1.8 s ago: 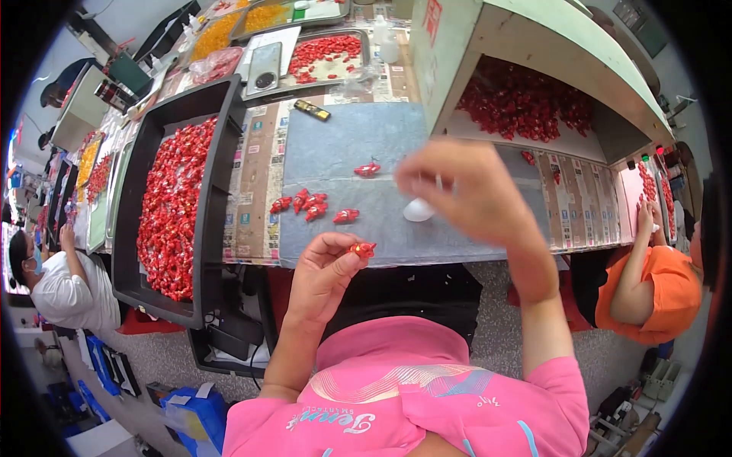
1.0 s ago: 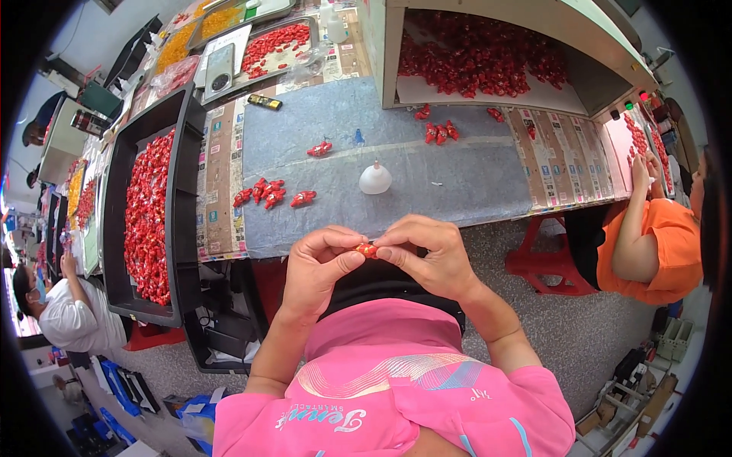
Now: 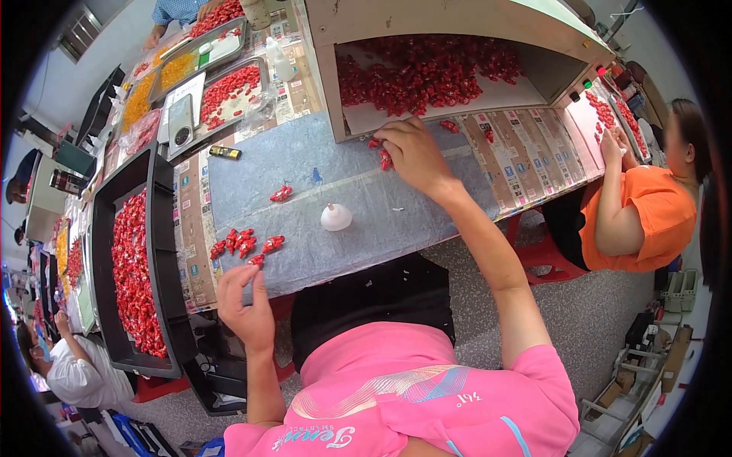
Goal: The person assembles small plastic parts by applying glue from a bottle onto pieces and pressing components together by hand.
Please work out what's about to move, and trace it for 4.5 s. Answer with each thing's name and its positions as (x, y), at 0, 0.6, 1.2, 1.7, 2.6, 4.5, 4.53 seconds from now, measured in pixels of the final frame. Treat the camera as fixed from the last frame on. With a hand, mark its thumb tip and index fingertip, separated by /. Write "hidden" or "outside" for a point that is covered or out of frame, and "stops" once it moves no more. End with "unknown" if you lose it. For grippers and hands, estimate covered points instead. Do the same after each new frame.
white glue bottle: (335, 217) (335, 217) (335, 217) (335, 217) (381, 235) (399, 261) (398, 260)
red plastic toy piece: (385, 160) (385, 164) (375, 181) (354, 266) (320, 260) (331, 259) (331, 258)
red plastic toy piece: (375, 143) (379, 151) (409, 152) stops
left hand: (259, 275)/(255, 272) (340, 280)/(338, 274) (356, 288)/(355, 281) (360, 282)/(352, 257) (321, 268)/(322, 251) (333, 268)/(331, 252) (333, 269)/(331, 252)
right hand: (389, 144)/(380, 136) (393, 156)/(391, 150) (383, 185)/(375, 173) (362, 273)/(365, 263) (374, 253)/(374, 214) (382, 280)/(394, 248) (382, 280)/(394, 248)

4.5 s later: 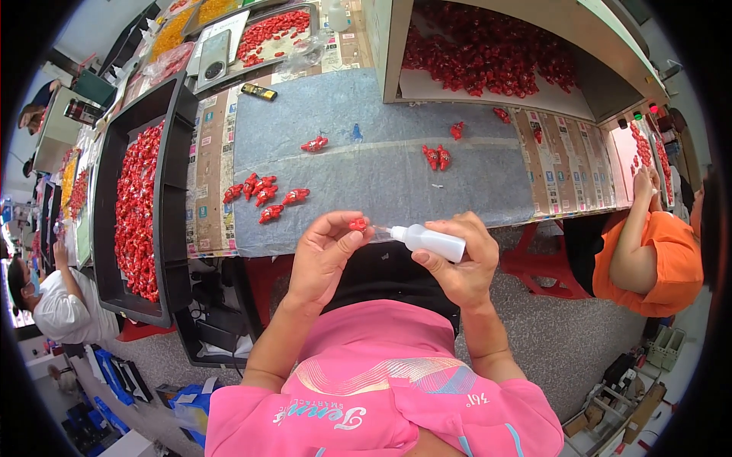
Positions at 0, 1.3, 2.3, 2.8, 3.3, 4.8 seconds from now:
white glue bottle: (432, 241) (433, 243) (381, 178) stops
red plastic toy piece: (358, 224) (361, 225) (328, 237) (351, 245) (358, 246) (380, 239)
left hand: (357, 235)/(357, 217) (360, 236)/(361, 219) (332, 242)/(339, 224) (350, 255)/(356, 237) (353, 255)/(358, 238) (374, 253)/(373, 232)
right hand: (410, 258)/(431, 227) (412, 256)/(431, 226) (384, 190)/(392, 158) (449, 85)/(443, 77) (448, 86)/(444, 76) (402, 236)/(400, 236)

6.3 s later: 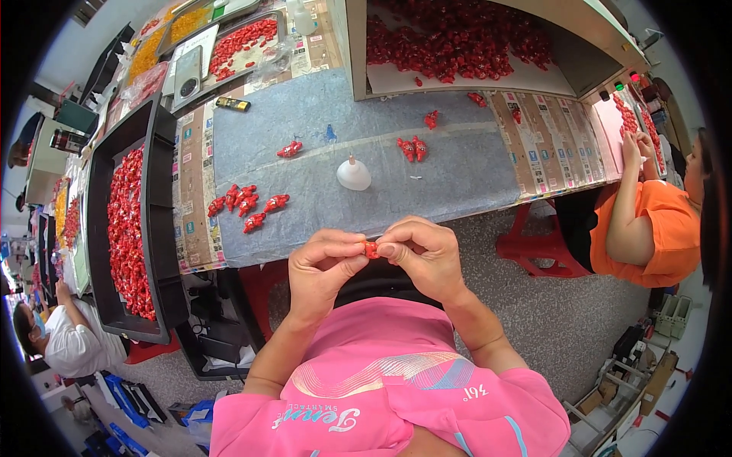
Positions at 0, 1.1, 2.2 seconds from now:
red plastic toy piece: (371, 249) (361, 255) (251, 181)
left hand: (363, 261)/(360, 249) (360, 266)/(354, 251) (212, 91)/(199, 83)
right hand: (382, 248)/(383, 244) (378, 255)/(378, 248) (423, 193)/(421, 185)

